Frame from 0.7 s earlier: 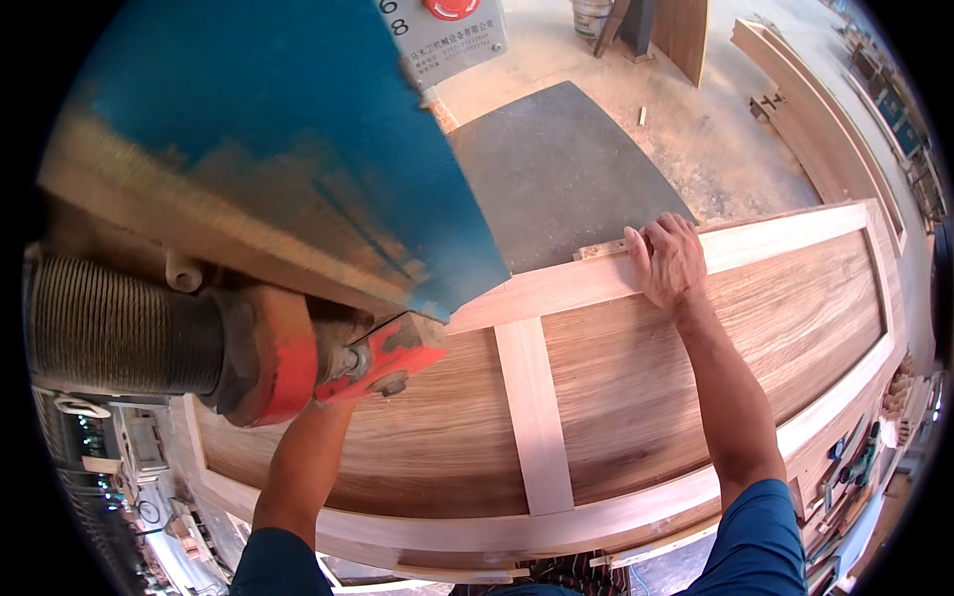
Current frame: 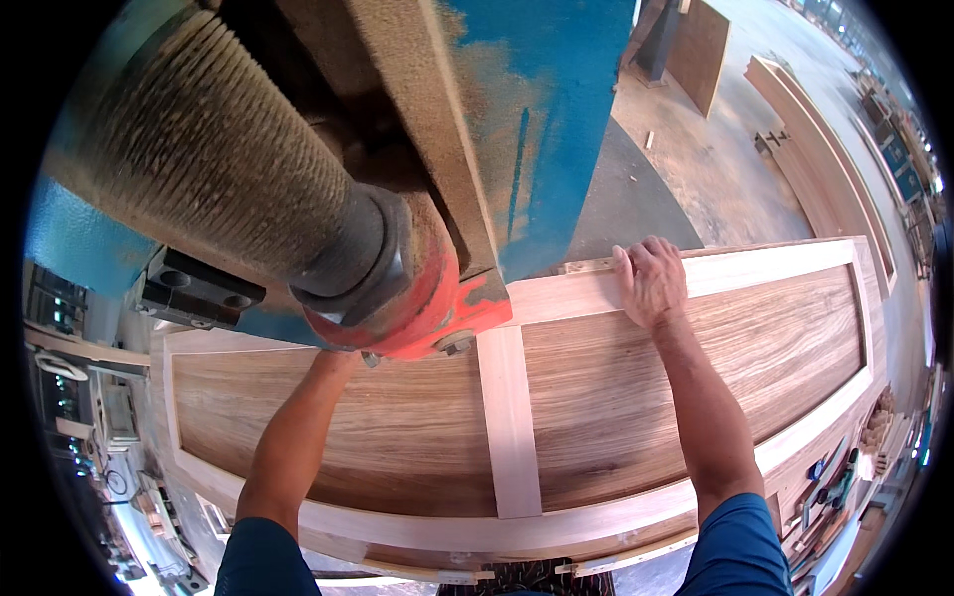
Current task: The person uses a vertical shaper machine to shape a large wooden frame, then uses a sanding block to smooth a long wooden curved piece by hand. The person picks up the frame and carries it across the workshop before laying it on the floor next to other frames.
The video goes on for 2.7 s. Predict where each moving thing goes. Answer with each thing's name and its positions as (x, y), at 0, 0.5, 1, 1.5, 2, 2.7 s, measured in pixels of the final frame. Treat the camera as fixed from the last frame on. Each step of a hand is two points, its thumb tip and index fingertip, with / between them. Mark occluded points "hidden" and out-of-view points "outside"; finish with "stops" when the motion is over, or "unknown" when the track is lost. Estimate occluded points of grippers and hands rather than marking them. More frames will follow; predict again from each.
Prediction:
large wooden panelled frame: (508, 413) (508, 422) (519, 441) (521, 461) (515, 465) (514, 476)
left hand: (368, 292)/(353, 274) (372, 321)/(353, 299) (368, 353)/(355, 340) (353, 389)/(348, 388) (348, 395)/(346, 404) (343, 420)/(332, 412)
right hand: (622, 251)/(631, 261) (614, 251)/(620, 260) (607, 265)/(612, 273) (590, 282)/(596, 288) (582, 288)/(586, 290) (578, 299)/(587, 303)

